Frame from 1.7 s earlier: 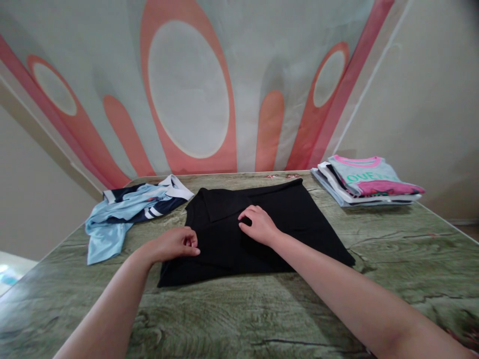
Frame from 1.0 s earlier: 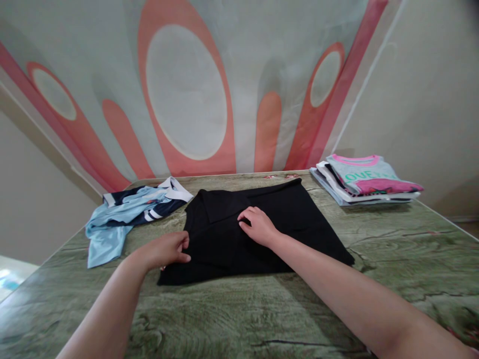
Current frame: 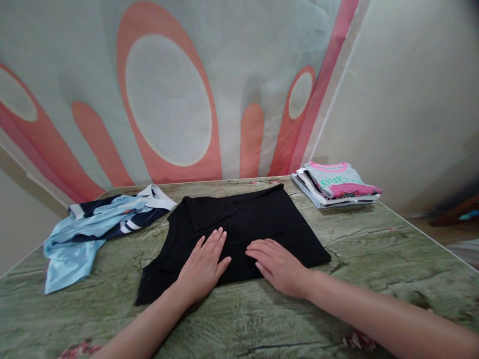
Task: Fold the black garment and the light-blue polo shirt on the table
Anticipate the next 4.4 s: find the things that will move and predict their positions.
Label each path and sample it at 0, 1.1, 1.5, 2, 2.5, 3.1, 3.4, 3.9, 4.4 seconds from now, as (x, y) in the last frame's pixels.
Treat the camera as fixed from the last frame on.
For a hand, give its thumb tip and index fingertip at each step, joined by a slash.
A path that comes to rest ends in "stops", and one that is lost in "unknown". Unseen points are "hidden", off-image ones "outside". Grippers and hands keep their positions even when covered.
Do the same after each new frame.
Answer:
black T-shirt: (235, 239) (241, 242) (258, 245) (258, 251) (256, 256) (244, 258) (239, 257) (233, 247) (241, 250)
left hand: (229, 259)/(229, 236) (232, 264)/(232, 237) (227, 258)/(234, 232) (226, 246)/(225, 225) (204, 211)/(183, 206) (232, 199)/(228, 186) (244, 206)/(232, 195) (250, 221)/(253, 205) unknown
right hand: (258, 267)/(246, 255) (290, 251)/(286, 229) (302, 281)/(297, 250) (287, 304)/(271, 275) (273, 273)/(260, 254) (219, 340)/(218, 294) (251, 260)/(242, 257) (273, 242)/(272, 232) (277, 223)/(271, 208)

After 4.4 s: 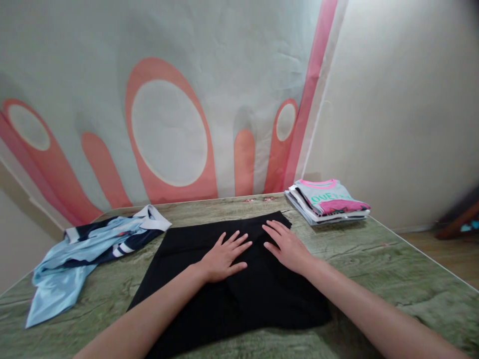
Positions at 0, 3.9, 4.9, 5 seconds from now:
black T-shirt: (232, 274) (228, 284) (229, 297) (229, 297)
right hand: (268, 244)/(263, 229) outside (282, 326)/(280, 334) (272, 286)/(267, 286)

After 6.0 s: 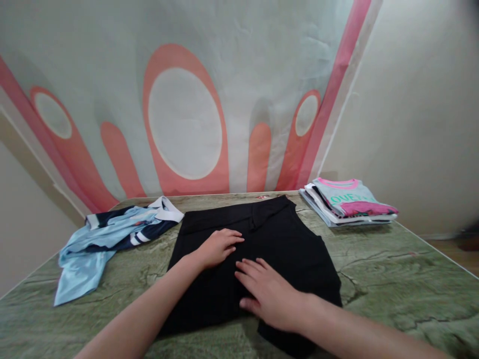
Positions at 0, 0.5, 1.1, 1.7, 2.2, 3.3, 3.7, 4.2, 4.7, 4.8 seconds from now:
left hand: (235, 249)/(246, 242) (236, 270)/(246, 252) (207, 327)/(227, 295) (195, 299)/(205, 279) (213, 286)/(219, 259) (215, 265)/(214, 241) (208, 270)/(212, 248) (185, 297)/(194, 271) (245, 277)/(253, 254) (236, 276)/(244, 254)
right hand: (241, 307)/(234, 279) (249, 324)/(238, 293) (286, 340)/(267, 317) (307, 281)/(297, 273) (302, 266)/(298, 246) (260, 270)/(257, 248) (284, 288)/(271, 269) (328, 310)/(312, 299) (287, 271)/(280, 246) (297, 269)/(289, 245)

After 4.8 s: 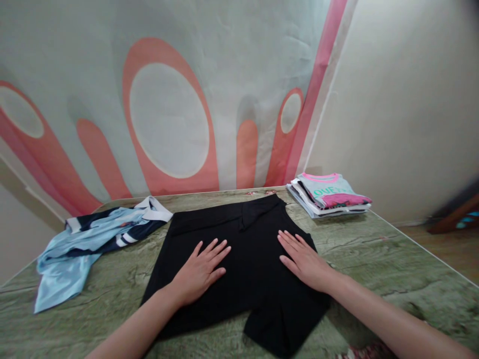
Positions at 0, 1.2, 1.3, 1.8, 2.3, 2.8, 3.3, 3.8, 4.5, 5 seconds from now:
left hand: (224, 271)/(232, 249) (183, 266)/(187, 244) (183, 266)/(187, 244) (183, 266)/(186, 241) (196, 272)/(202, 249) (197, 272)/(203, 248) (191, 273)/(198, 249) stops
right hand: (281, 259)/(275, 238) (288, 253)/(278, 238) (288, 254)/(278, 239) (294, 243)/(285, 233) (289, 251)/(282, 235) (290, 249)/(283, 236) (296, 246)/(290, 246) (288, 249)/(281, 244) (273, 245)/(272, 227) (263, 234)/(268, 217)

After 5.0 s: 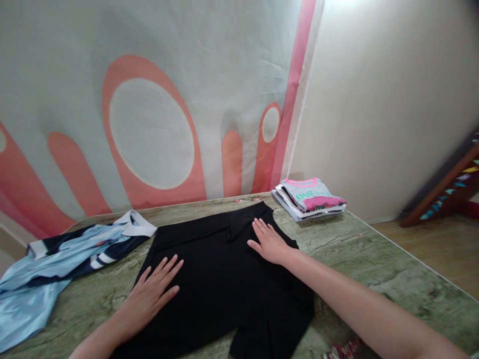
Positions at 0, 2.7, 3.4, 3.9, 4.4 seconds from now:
right hand: (251, 242)/(255, 224) (295, 276)/(285, 270) unknown

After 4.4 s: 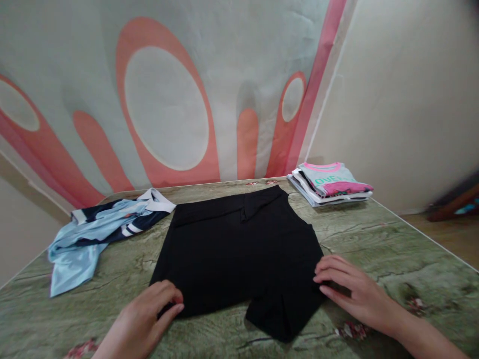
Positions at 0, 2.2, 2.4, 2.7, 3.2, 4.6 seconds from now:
right hand: (325, 288)/(315, 281) (307, 253)/(295, 239) (304, 245)/(291, 231) (297, 258)/(270, 241) (296, 254)/(279, 246) (283, 227)/(277, 220)

